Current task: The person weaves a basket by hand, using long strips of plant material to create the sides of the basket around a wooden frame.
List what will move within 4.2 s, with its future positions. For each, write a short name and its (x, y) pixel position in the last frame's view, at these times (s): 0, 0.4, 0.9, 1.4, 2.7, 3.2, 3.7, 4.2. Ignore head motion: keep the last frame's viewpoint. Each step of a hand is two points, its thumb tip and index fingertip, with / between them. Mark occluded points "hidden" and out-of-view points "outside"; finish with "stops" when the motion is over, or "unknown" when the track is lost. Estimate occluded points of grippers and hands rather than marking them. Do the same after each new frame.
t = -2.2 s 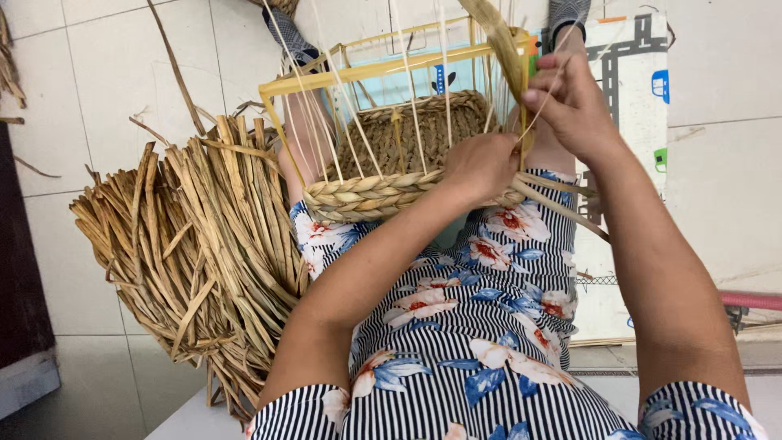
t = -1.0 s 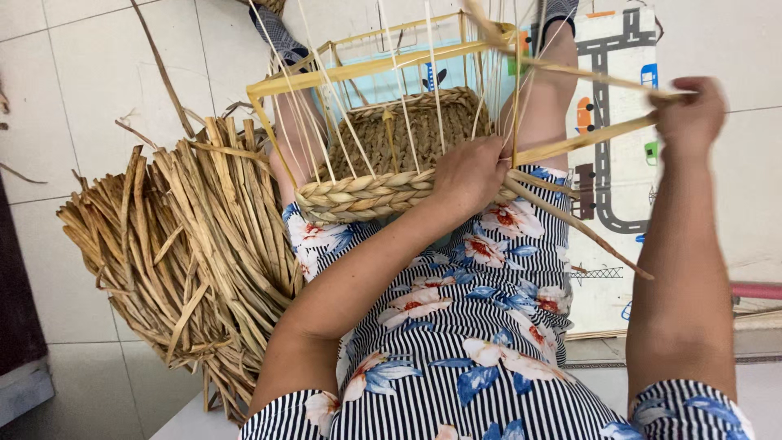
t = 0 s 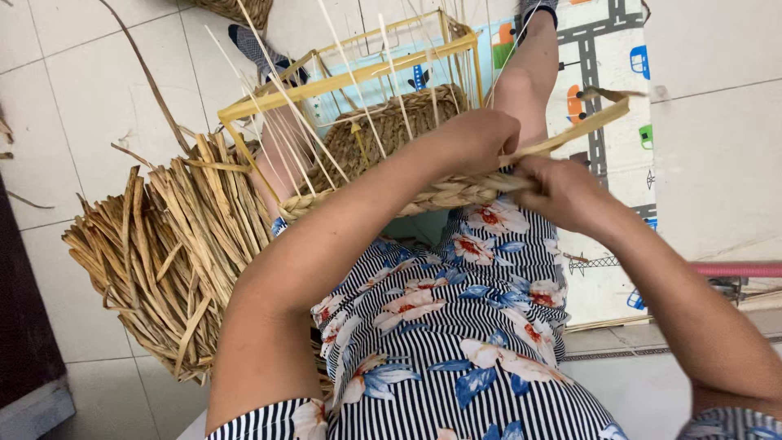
woven basket with yellow frame: (367, 137) (352, 133) (433, 170) (429, 122) (415, 122) (407, 115) (420, 121) (414, 119)
long dried plant strip: (574, 130) (533, 141) (430, 301) (457, 239) (407, 254) (345, 185) (445, 197) (454, 175)
left hand: (499, 148)/(507, 141) (459, 171)/(455, 163) (282, 291)/(288, 287) (292, 210)/(291, 206) (313, 195)/(310, 191) (319, 199)/(324, 180) (318, 201)/(313, 195) (337, 195)/(329, 188)
right hand: (514, 199)/(519, 185) (594, 95)/(593, 94) (666, 73)/(648, 77) (591, 89)/(604, 76) (353, 198)/(350, 188) (358, 202)/(361, 197) (347, 192)/(350, 188) (366, 192)/(354, 168)

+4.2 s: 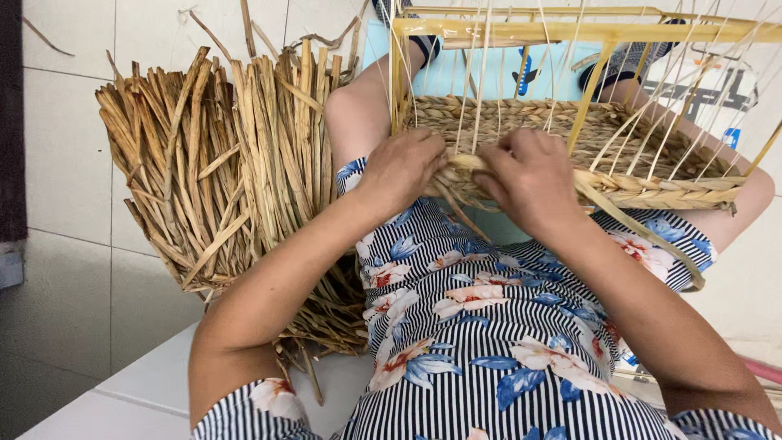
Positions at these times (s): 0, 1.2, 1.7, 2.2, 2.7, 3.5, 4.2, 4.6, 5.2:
woven basket with yellow frame: (569, 126) (580, 123) (577, 128) (572, 128) (565, 125) (557, 129) (550, 129) stops
long dried plant strip: (586, 193) hidden (515, 217) (485, 195) (478, 196) (475, 197) (469, 195) (467, 201) (515, 237)
long dried plant strip: hidden hidden hidden hidden hidden hidden hidden (264, 171) (375, 174)
left hand: (443, 170)/(437, 161) (446, 173)/(449, 163) (454, 162)/(450, 160) (455, 159)/(450, 146) (452, 172)/(460, 162) (303, 116)/(306, 93) (223, 198)/(212, 208) (289, 183)/(283, 181) (357, 158)/(358, 153)
right hand: (485, 178)/(487, 150) (477, 154)/(463, 149) (494, 184)/(510, 138) (500, 192)/(508, 187) (488, 229)/(498, 205) (501, 230)/(503, 206) (501, 225)/(504, 199) (505, 229)/(507, 202) (481, 220)/(480, 213)

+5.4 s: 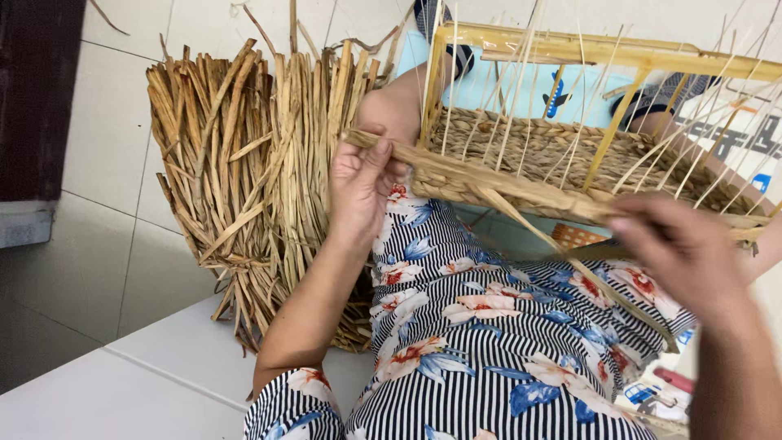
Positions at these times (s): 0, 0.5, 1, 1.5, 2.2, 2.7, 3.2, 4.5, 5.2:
woven basket with yellow frame: (594, 144) (594, 144) (613, 149) (604, 147) (613, 148) (611, 148) (610, 150) (605, 147) (612, 151)
long dried plant strip: (568, 257) (568, 257) (574, 245) (508, 206) (649, 185) (639, 189) (658, 161) (650, 206) hidden
long dried plant strip: (525, 189) (630, 248) (649, 239) (640, 226) (666, 251) (599, 249) (548, 246) (510, 232) hidden
left hand: (382, 140)/(381, 133) (508, 205)/(503, 202) (484, 172)/(480, 163) (480, 179)/(479, 175) (499, 182)/(494, 176) (497, 171)/(493, 159) (503, 173)/(506, 169) (511, 184)/(518, 175) (511, 183)/(512, 176)
right hand: (619, 225)/(617, 208) (579, 238)/(595, 187) (524, 201)/(522, 189) (488, 186)/(496, 180) (534, 201)/(530, 188) (535, 177)/(510, 181) (568, 211)/(587, 178) (510, 234)/(518, 215) (549, 188)/(553, 177)

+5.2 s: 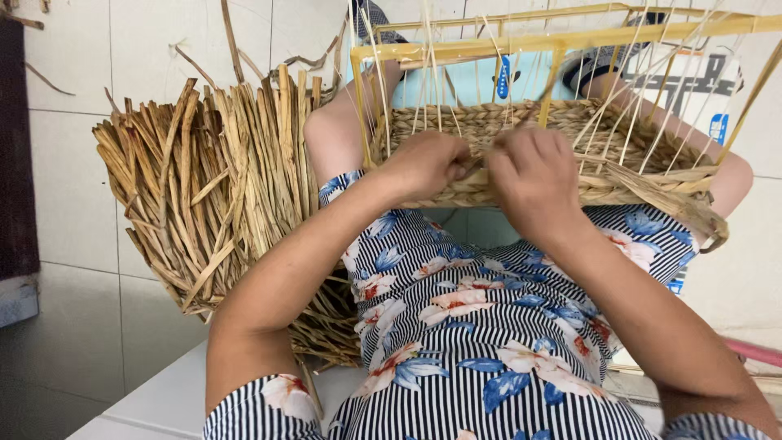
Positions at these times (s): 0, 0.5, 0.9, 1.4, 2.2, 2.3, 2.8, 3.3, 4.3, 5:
woven basket with yellow frame: (542, 125) (544, 122) (544, 120) (544, 122) (538, 114) (534, 115) (532, 120) (538, 122) (528, 121) (518, 120)
long dried plant strip: hidden hidden hidden hidden hidden (603, 253) (580, 253) hidden hidden hidden
long dried plant strip: hidden hidden hidden hidden hidden (598, 177) (600, 199) hidden hidden hidden
left hand: (460, 172)/(462, 164) (462, 167)/(461, 159) (462, 177)/(463, 166) (465, 169)/(463, 161) (460, 154)/(465, 134) (463, 159)/(473, 144) (465, 170)/(473, 161) (482, 174)/(483, 166) (473, 167)/(470, 161) (470, 161)/(461, 164)
right hand: (490, 173)/(490, 162) (480, 217)/(476, 201) (489, 181)/(485, 170) (517, 165)/(496, 187) (506, 199)/(508, 190) (466, 233)/(472, 210) (463, 242)/(475, 220) (514, 178)/(517, 165) (508, 170)/(483, 182) (494, 182)/(509, 176)

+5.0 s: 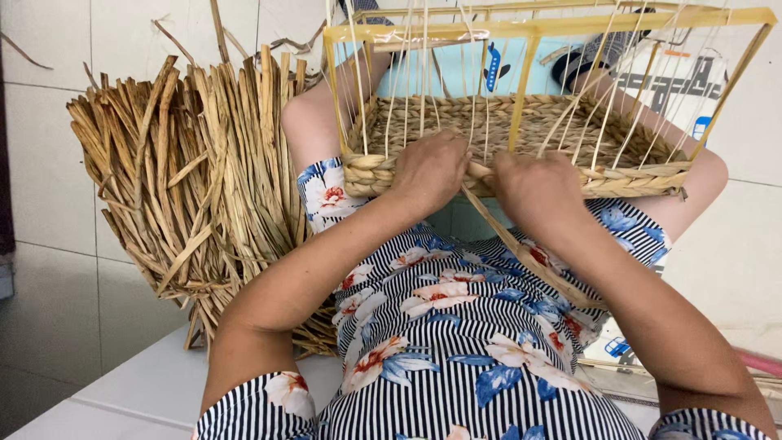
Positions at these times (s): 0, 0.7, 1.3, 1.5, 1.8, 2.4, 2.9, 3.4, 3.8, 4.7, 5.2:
long dried plant strip: hidden hidden hidden (519, 212) (525, 216) (653, 118) (623, 127) (623, 99) (615, 79) (421, 106) (585, 140)
long dried plant strip: hidden hidden hidden (654, 183) (637, 209) (660, 216) (671, 215) (514, 216) (538, 251) (549, 240) (561, 242)
left hand: (466, 157)/(457, 159) (484, 161)/(483, 155) (486, 154)/(482, 145) (481, 159)/(483, 155) (496, 155)/(490, 149) (504, 165)/(496, 160) (505, 177)/(499, 162) (509, 157)/(498, 157) (498, 151)/(492, 148) (503, 156)/(500, 156) (500, 162)/(499, 158)
right hand: (490, 179)/(505, 174) (513, 164)/(518, 161) (526, 166)/(500, 169) (551, 161)/(550, 132) (537, 183)/(541, 176) (549, 143)/(555, 136) (527, 156)/(531, 156) (519, 223)/(526, 217) (516, 125)/(518, 120) (540, 192)/(544, 186) (591, 155)/(596, 162)

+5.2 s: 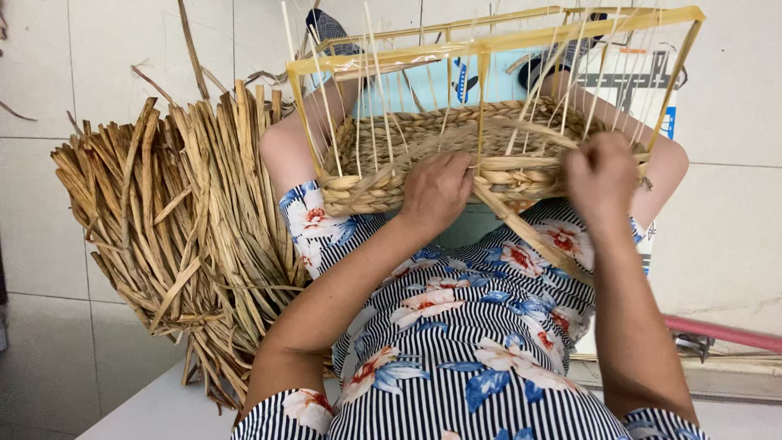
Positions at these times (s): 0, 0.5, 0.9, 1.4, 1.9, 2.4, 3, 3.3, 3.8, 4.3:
woven basket with yellow frame: (481, 122) (485, 125) (486, 127) (482, 128) (475, 124) (476, 123) (476, 122) (474, 123) (451, 138) (463, 130)
long dried plant strip: (550, 141) (634, 145) (632, 161) (593, 177) (590, 158) (587, 141) (562, 175) (589, 180) (579, 212) (603, 195)
long dried plant strip: (538, 242) (549, 245) (552, 249) (534, 240) (529, 219) (524, 200) (545, 253) (548, 255) (530, 275) (497, 230)
left hand: (471, 170)/(469, 167) (476, 170)/(471, 168) (477, 162)/(475, 160) (476, 152)/(479, 142) (489, 180)/(496, 174) (494, 169)/(486, 162) (498, 169)/(489, 170) (496, 163)/(484, 170) (461, 185)/(452, 178) (489, 177)/(489, 172)
right hand: (557, 155)/(562, 161) (648, 144)/(655, 133) (627, 170)/(617, 179) (503, 190)/(513, 188) (520, 186)/(527, 179) (517, 158)/(512, 151) (571, 184)/(584, 173) (602, 182)/(620, 181) (597, 218)/(610, 216) (513, 245)/(531, 219)

